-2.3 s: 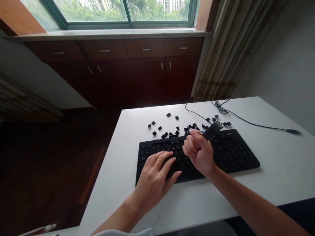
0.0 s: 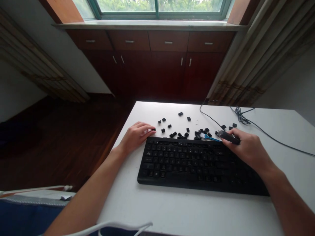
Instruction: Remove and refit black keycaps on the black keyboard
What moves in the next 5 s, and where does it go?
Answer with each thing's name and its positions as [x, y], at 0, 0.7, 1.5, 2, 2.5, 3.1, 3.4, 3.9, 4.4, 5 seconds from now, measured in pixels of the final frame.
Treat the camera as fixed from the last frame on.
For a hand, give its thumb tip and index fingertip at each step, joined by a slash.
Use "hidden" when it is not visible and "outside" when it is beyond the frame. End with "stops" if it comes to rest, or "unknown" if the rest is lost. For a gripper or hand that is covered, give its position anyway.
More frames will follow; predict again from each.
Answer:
black keycap puller tool: [229, 137] [224, 146] [205, 169] [195, 191] [190, 217] [195, 226] [191, 202] [186, 187] [192, 199] [191, 203]
left hand: [154, 133]/[155, 129] [151, 128]/[153, 124] [155, 133]/[158, 128] [163, 143]/[167, 141] [162, 143]/[166, 141] [163, 167]/[168, 154] [164, 178]/[167, 161] [164, 177]/[167, 162] [162, 176]/[165, 163] [163, 177]/[166, 165]
right hand: [222, 139]/[226, 138] [219, 144]/[216, 138] [204, 160]/[197, 153] [199, 175]/[187, 173] [187, 193]/[183, 195] [185, 202]/[180, 192] [190, 182]/[189, 167] [183, 172]/[184, 156] [189, 181]/[185, 169] [189, 182]/[183, 170]

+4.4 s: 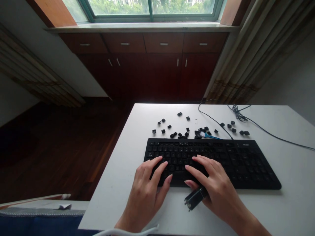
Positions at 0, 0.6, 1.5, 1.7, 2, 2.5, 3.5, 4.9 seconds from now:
black keycap puller tool: [196, 197] [195, 201] [197, 196] [198, 197] [198, 198] [212, 212] [206, 199] [203, 197]
right hand: [192, 179]/[187, 168] [192, 181]/[185, 169] [194, 179]/[190, 169] [194, 179]/[191, 168] [195, 180]/[192, 170] [203, 182]/[200, 181] [202, 178]/[196, 167] [198, 177]/[195, 168]

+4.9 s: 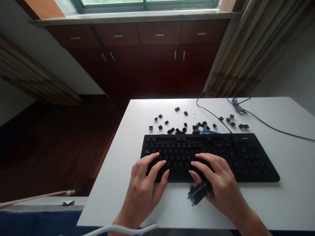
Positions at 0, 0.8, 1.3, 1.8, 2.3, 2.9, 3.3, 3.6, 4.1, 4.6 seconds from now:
black keycap puller tool: [200, 192] [193, 192] [193, 192] [196, 194] [196, 193] [192, 192] [193, 188] [193, 188] [194, 188] [194, 191]
right hand: [196, 173]/[192, 164] [191, 173]/[187, 163] [191, 174]/[187, 165] [193, 174]/[190, 166] [193, 174]/[189, 166] [189, 175]/[184, 164] [190, 172]/[187, 160] [190, 172]/[187, 161] [191, 171]/[188, 160] [191, 174]/[188, 166]

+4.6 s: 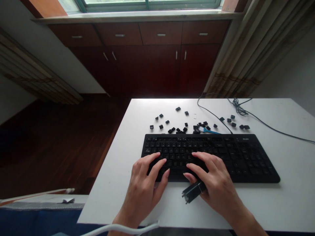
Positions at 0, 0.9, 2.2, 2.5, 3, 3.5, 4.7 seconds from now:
black keycap puller tool: [194, 191] [195, 189] [192, 195] [191, 195] [196, 197] [221, 209] [252, 201]
right hand: [192, 174]/[189, 166] [192, 172]/[189, 160] [189, 175]/[184, 164] [189, 174]/[184, 165] [192, 176]/[188, 167] [211, 180]/[206, 172] [242, 196]/[253, 195]

